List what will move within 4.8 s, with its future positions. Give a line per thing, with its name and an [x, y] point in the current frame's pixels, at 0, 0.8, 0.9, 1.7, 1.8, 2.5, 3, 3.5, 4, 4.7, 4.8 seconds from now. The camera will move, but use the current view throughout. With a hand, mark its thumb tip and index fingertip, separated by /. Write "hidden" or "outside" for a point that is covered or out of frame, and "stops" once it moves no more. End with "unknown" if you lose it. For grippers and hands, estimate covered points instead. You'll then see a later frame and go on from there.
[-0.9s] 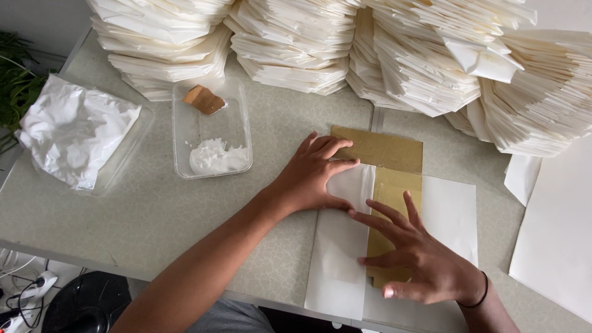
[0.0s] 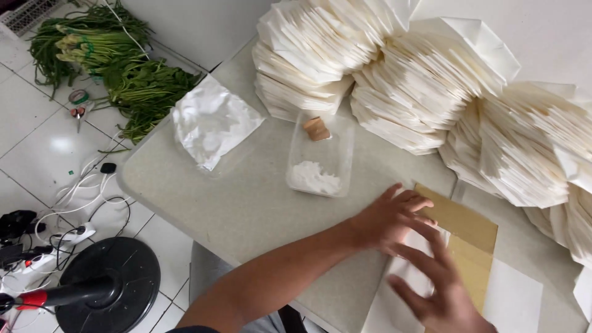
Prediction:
left hand: [422, 248]/[432, 224] [387, 236]/[403, 201] [384, 231]/[401, 196] [387, 215]/[408, 182] [392, 225]/[415, 193] [424, 270]/[431, 223] stops
right hand: [387, 275]/[385, 243] [291, 180]/[304, 170] [291, 180]/[306, 167] [362, 163]/[319, 164] [399, 192]/[338, 189] outside/[427, 310] outside/[435, 300] outside/[429, 308] outside/[423, 326] outside outside/[418, 330]

